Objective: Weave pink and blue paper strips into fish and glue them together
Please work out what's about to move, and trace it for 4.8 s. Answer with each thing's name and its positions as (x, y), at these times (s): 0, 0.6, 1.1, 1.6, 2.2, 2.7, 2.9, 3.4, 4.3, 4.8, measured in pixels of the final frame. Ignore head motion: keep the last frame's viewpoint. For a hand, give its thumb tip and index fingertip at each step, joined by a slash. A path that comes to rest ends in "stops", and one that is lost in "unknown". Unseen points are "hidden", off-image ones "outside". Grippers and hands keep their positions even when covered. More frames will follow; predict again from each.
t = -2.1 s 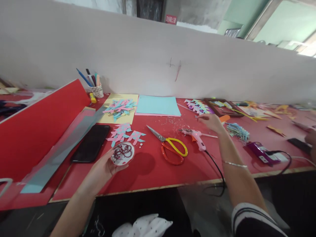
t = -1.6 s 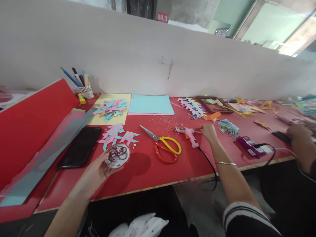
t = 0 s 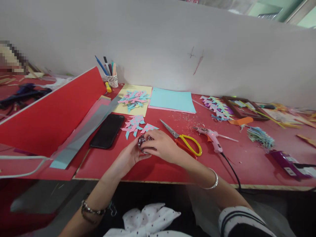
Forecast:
small round plastic container: (143, 142) (141, 146) (125, 142) (128, 144) (132, 146) (129, 147) (131, 146) (138, 148) (184, 148) (225, 121)
left hand: (140, 139)/(147, 138) (140, 140)/(147, 140) (120, 140)/(127, 133) (120, 142)/(127, 137) (125, 144)/(130, 135) (122, 145)/(128, 139) (123, 145)/(129, 140) (133, 147)/(138, 140) (162, 167)/(169, 159) (164, 186)/(155, 192)
right hand: (142, 151)/(141, 151) (139, 149)/(140, 151) (154, 139)/(154, 141) (153, 141)/(154, 143) (165, 137)/(161, 137) (153, 143)/(151, 144) (153, 140)/(150, 142) (149, 141)/(148, 143) (176, 157)/(176, 131) (217, 122)/(222, 115)

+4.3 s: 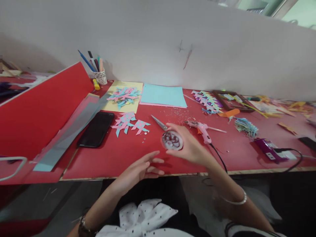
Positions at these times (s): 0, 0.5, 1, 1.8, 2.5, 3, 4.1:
small round plastic container: (172, 140) (214, 114) (212, 118) stops
woven pink and blue paper fish: (141, 126) (141, 126) (141, 126) (141, 126) (142, 125) (144, 126) (131, 116)
left hand: (151, 160)/(159, 153) (153, 178)/(145, 185) (139, 164)/(133, 174) (135, 121)/(131, 120) (137, 126)/(138, 122) (140, 125)/(138, 126) (126, 120)/(125, 124)
right hand: (166, 150)/(166, 125) (207, 115)/(212, 108) (206, 108)/(206, 106) (156, 131)/(158, 128) (149, 137)/(142, 131) (148, 133)/(148, 135) (153, 131)/(151, 133)

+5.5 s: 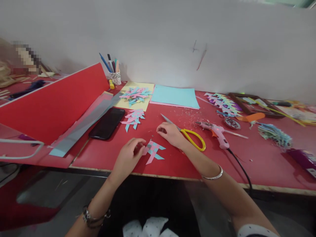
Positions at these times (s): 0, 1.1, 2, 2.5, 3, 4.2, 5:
pink hot glue gun: (217, 132) hidden (199, 121) (182, 127) (181, 129) stops
tiny googly eye: hidden (141, 132) (135, 134) (136, 128) (135, 138) hidden hidden
left hand: (143, 146)/(146, 144) (142, 134)/(142, 132) (134, 135)/(135, 135) (134, 129)/(136, 129) (133, 127)/(139, 124) (142, 137)/(142, 138) (141, 141)/(140, 143)
right hand: (159, 133)/(157, 134) (191, 129)/(191, 130) (200, 132)/(201, 131) (180, 140)/(185, 132) (179, 141)/(184, 132) stops

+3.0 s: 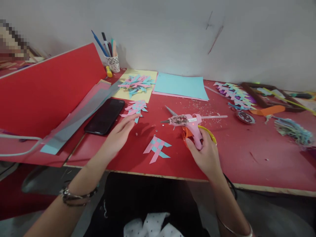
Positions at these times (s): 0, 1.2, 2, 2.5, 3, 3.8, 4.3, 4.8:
pink hot glue gun: (190, 124) (189, 124) (189, 125) (189, 124) (183, 129) (181, 129) (182, 129) (184, 128)
left hand: (134, 122)/(141, 117) (145, 133)/(145, 134) (143, 137)/(142, 138) (142, 136)/(142, 139) (142, 136)/(141, 139) (141, 138)/(140, 139) stops
right hand: (188, 138)/(193, 128) (187, 138)/(193, 128) (186, 138)/(192, 129) (186, 138)/(192, 129) (180, 142)/(189, 133) (182, 141)/(187, 131) (183, 141)/(187, 130) (184, 140)/(190, 130)

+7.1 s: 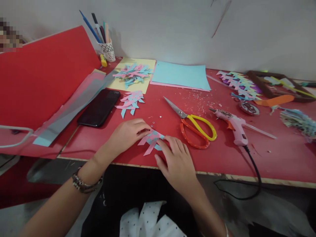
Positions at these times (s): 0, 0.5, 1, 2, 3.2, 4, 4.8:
woven pink and blue paper fish: (153, 139) (153, 139) (153, 139) (153, 139) (153, 139) (151, 139) (158, 126)
tiny googly eye: hidden (152, 129) (151, 129) (151, 130) hidden hidden (147, 122)
left hand: (151, 130)/(150, 131) (152, 131)/(151, 130) (149, 134)/(149, 130) (148, 136)/(150, 129) (148, 137)/(151, 131) (150, 140)/(147, 127) (157, 134)/(155, 146)
right hand: (158, 153)/(157, 141) (159, 154)/(156, 142) (158, 153)/(156, 142) (158, 153)/(156, 142) (158, 153)/(155, 142) (155, 143)/(153, 131) (164, 130)/(164, 132)

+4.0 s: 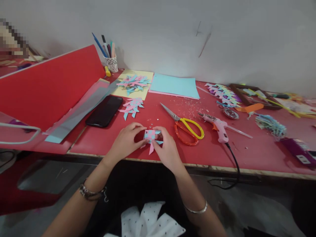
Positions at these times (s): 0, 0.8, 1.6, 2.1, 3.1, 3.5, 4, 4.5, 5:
woven pink and blue paper fish: (151, 137) (158, 122) (158, 125) (159, 126) (159, 126) (180, 106) (172, 95) stops
tiny googly eye: hidden (148, 120) hidden hidden (151, 125) (173, 106) hidden hidden hidden
left hand: (149, 138)/(146, 128) (156, 130)/(154, 140) (150, 126)/(150, 128) (151, 126)/(150, 131) (155, 132)/(157, 128) (140, 130)/(143, 135) (140, 132)/(142, 139) stops
right hand: (154, 140)/(152, 130) (162, 126)/(161, 129) (163, 128)/(163, 130) (163, 129)/(164, 133) (165, 128)/(164, 131) (184, 109)/(184, 114) (173, 93)/(175, 94) (152, 100)/(150, 92) (137, 104)/(136, 96)

